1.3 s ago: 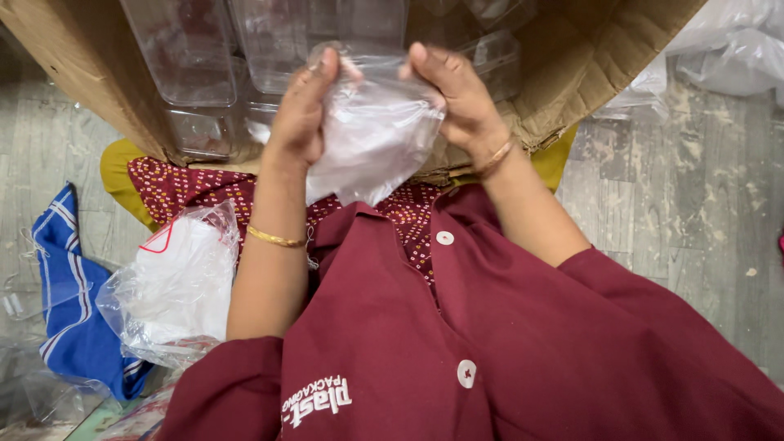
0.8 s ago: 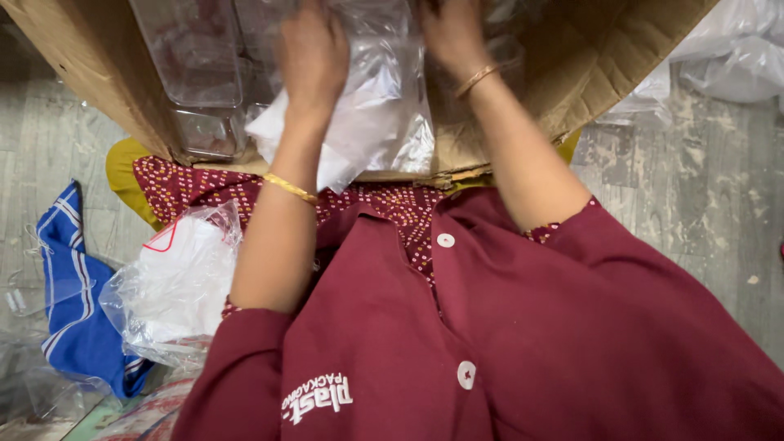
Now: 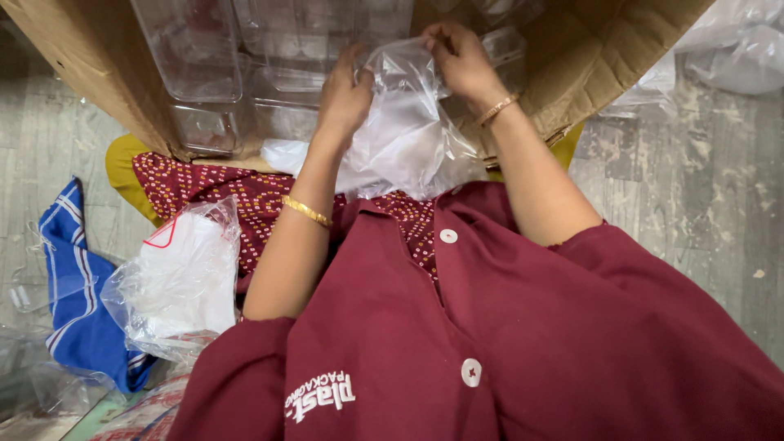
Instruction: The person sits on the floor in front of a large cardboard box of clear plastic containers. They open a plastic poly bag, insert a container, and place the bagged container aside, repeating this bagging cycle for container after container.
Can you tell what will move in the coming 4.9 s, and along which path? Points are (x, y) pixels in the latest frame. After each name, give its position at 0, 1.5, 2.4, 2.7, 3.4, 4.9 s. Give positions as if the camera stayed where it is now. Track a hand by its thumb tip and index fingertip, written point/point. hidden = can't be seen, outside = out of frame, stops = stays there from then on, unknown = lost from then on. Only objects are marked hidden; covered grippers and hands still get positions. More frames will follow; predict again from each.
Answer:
bundle of white poly bags: (355, 153) (385, 192) (279, 186) (266, 173) (295, 190) (338, 190)
clear poly bag: (407, 110) (329, 122) (632, 124) stops
clear plastic container: (392, 80) (340, 129) (635, 128) stops
clear poly bag: hidden hidden (411, 139) (388, 151) (306, 68) (380, 136)
clear plastic container: hidden (484, 66) (484, 66) (482, 68) (422, 82) (386, 77)
left hand: (368, 69)/(361, 42) (375, 121)/(385, 102) (386, 176)/(394, 142) (366, 143)/(365, 130) (287, 101)/(294, 89) (361, 107)/(369, 103)
right hand: (426, 37)/(421, 35) (381, 162)/(377, 66) (659, 101)/(695, 90) (490, 63)/(494, 36) (402, 112)/(445, 66) (403, 108)/(388, 111)

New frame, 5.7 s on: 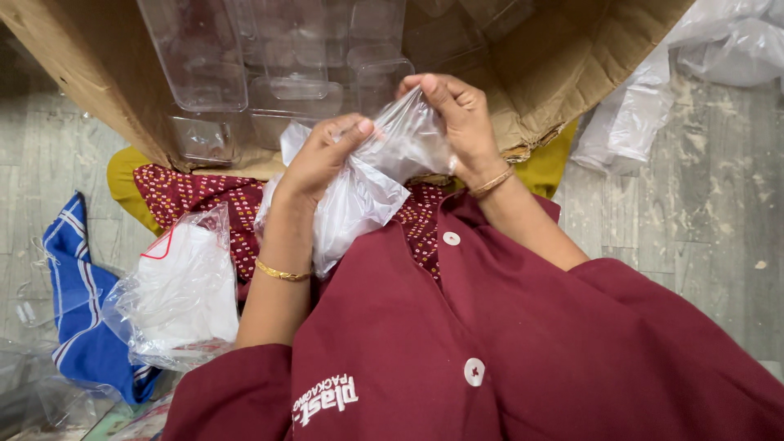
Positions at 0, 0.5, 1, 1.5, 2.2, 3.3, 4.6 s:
bundle of white poly bags: (343, 202) (335, 177) (367, 154) (358, 184) (373, 180) (335, 179) (372, 173)
clear poly bag: (404, 132) (408, 115) (417, 112) (363, 89) (612, 121) (623, 111) (623, 111)
clear plastic container: (380, 83) (380, 83) (398, 94) (375, 102) (612, 123) (623, 113) (623, 113)
clear poly bag: hidden hidden hidden hidden (408, 131) (354, 104) (413, 60)
large clear plastic container: (196, 55) (196, 55) (196, 55) (196, 55) (196, 55) (196, 55) (425, 41)
left hand: (361, 119)/(379, 128) (354, 78)/(340, 56) (360, 74)/(367, 76) (385, 103)/(390, 97) (395, 92)/(403, 77) (287, 65)/(282, 87) (363, 97)/(370, 104)
right hand: (430, 87)/(411, 91) (422, 48)/(414, 41) (417, 52)/(410, 54) (429, 77)/(408, 60) (637, 115)/(624, 117) (419, 39)/(408, 62) (436, 84)/(430, 68)

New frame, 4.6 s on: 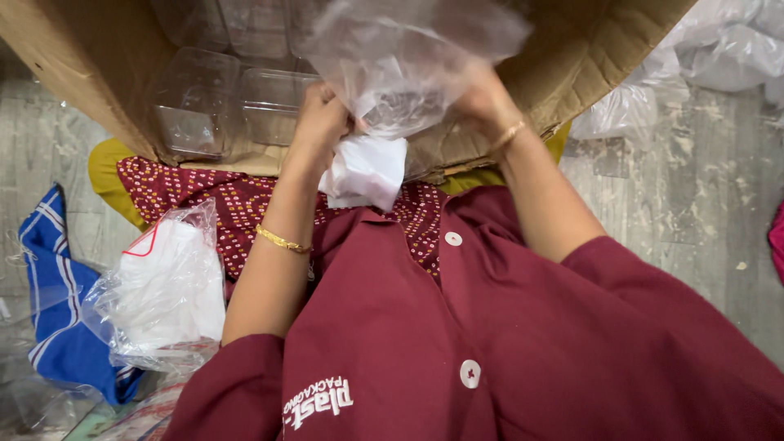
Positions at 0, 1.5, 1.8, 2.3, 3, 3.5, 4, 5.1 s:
bundle of white poly bags: (365, 169) (395, 163) (403, 154) (407, 141) (395, 133) (389, 129) (405, 163) (396, 174)
clear poly bag: (410, 55) (635, 106) (635, 106) (635, 106) (635, 106) (635, 106) (635, 106) hidden
large clear plastic container: (423, 37) (634, 109) (634, 109) (634, 109) (634, 109) (634, 109) (634, 109) hidden
clear poly bag: hidden hidden hidden (420, 100) (405, 108) (416, 92) (449, 153) (652, 81)
clear plastic container: hidden (381, 19) (381, 19) (381, 19) (381, 19) (381, 19) (439, 153) (652, 94)
left hand: (357, 92)/(364, 100) (382, 71)/(403, 64) (385, 48)/(410, 39) (407, 71)/(411, 56) (353, 23)/(363, 50) (350, 16)/(344, 27) (373, 91)/(377, 87) (398, 92)/(391, 72)
right hand: (431, 80)/(425, 64) (660, 78)/(651, 83) (547, 91)/(586, 40) (431, 94)/(434, 81) (470, 42)/(460, 58) (424, 17)/outside (438, 76)/(433, 74) (660, 128)/(702, 103)

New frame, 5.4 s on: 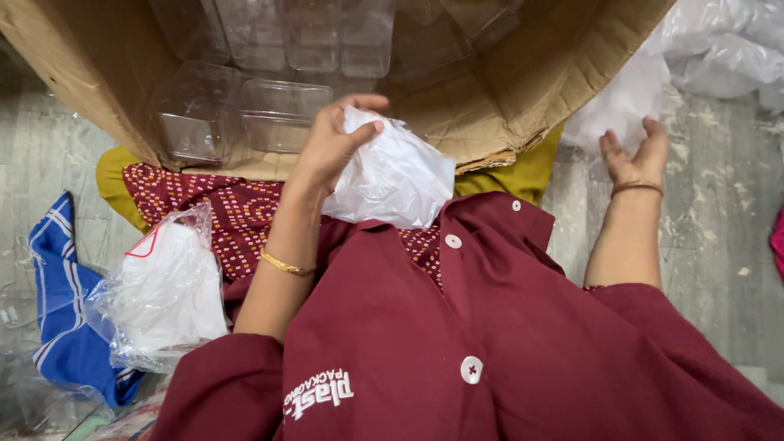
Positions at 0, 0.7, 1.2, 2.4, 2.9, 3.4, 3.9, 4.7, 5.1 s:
bundle of white poly bags: (390, 178) (391, 184) (365, 145) (391, 194) (373, 193) (405, 219) (397, 176) (392, 173) (316, 178)
clear poly bag: hidden (391, 134) (384, 100) (403, 151) (397, 169) (350, 141) (600, 180) hidden hidden
clear plastic container: (365, 39) (365, 39) (365, 39) (408, 113) (397, 175) (361, 138) (602, 183) hidden hidden
clear poly bag: hidden hidden hidden hidden hidden hidden (452, 126) (444, 171) (349, 143)
left hand: (382, 126)/(380, 101) (375, 113)/(384, 129) (359, 54)/(348, 59) (377, 105)/(387, 92) (383, 167)/(389, 159) (425, 133)/(430, 115) (399, 107)/(388, 71) (368, 86)/(392, 98) (296, 89)/(308, 94)
right hand: (660, 105)/(646, 111) (408, 121)/(404, 119) (434, 37)/(428, 33) (442, 106)/(437, 92) (433, 137)/(429, 130) (427, 167)/(429, 78) (626, 177)/(618, 197) (462, 82)/(467, 54) (427, 47)/outside

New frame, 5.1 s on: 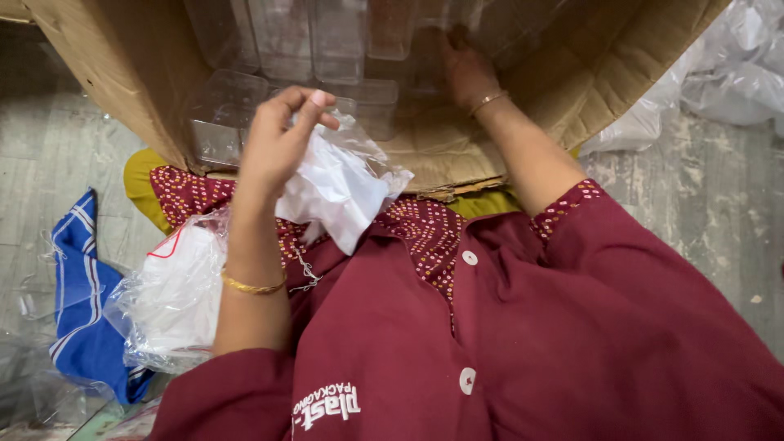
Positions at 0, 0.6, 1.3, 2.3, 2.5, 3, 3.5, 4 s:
bundle of white poly bags: (333, 186) (383, 183) (332, 200) (352, 213) (352, 213) (350, 207) (365, 186) (367, 180)
clear poly bag: (368, 153) (426, 147) (357, 134) (388, 185) (388, 186) (382, 167) (376, 146) (380, 140)
clear plastic container: hidden hidden (418, 60) (372, 129) (373, 130) (399, 112) (387, 88) (387, 88)
left hand: (319, 100)/(330, 105) (348, 84)/(398, 98) (298, 101)/(320, 80) (351, 124)/(357, 103) (359, 128)/(360, 101) (353, 121)/(327, 74) (344, 90)/(360, 93) (361, 107)/(354, 93)
right hand: (446, 63)/(437, 15) (448, 42)/(425, 54) (429, 78)/(429, 55) (399, 173)/(407, 112) (401, 177)/(409, 115) (404, 151)/(445, 90) (397, 128)/(402, 97) (391, 123)/(389, 117)

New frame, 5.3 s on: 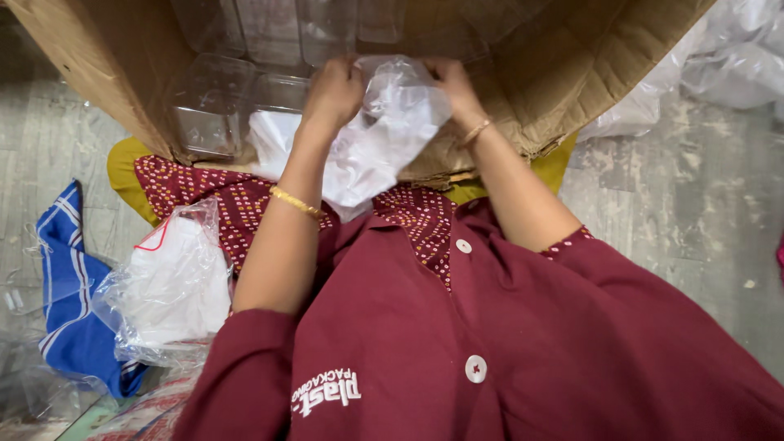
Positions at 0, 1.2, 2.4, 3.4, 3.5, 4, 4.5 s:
bundle of white poly bags: (343, 159) (320, 196) (281, 207) (344, 175) (351, 172) (351, 175) (360, 176)
clear poly bag: (398, 104) (689, 80) (670, 87) stops
clear plastic container: (392, 86) (689, 86) (682, 82) stops
clear plastic container: (211, 105) (211, 105) (290, 101) (340, 62) stops
clear plastic container: (279, 96) (279, 96) (368, 112) (400, 64) stops
clear poly bag: hidden hidden hidden hidden (369, 136) (368, 127) (387, 117)
left hand: (359, 66)/(358, 54) (341, 111)/(341, 106) (288, 142)/(249, 105) (332, 67)/(335, 70) (337, 58)/(343, 67) (370, 89)/(357, 89) (365, 71)/(367, 102)
right hand: (410, 70)/(408, 66) (736, 94)/(757, 105) (413, 148)/(426, 116) (384, 108)/(383, 81) (369, 113)/(368, 90) (382, 99)/(378, 94) (399, 77)/(390, 85)

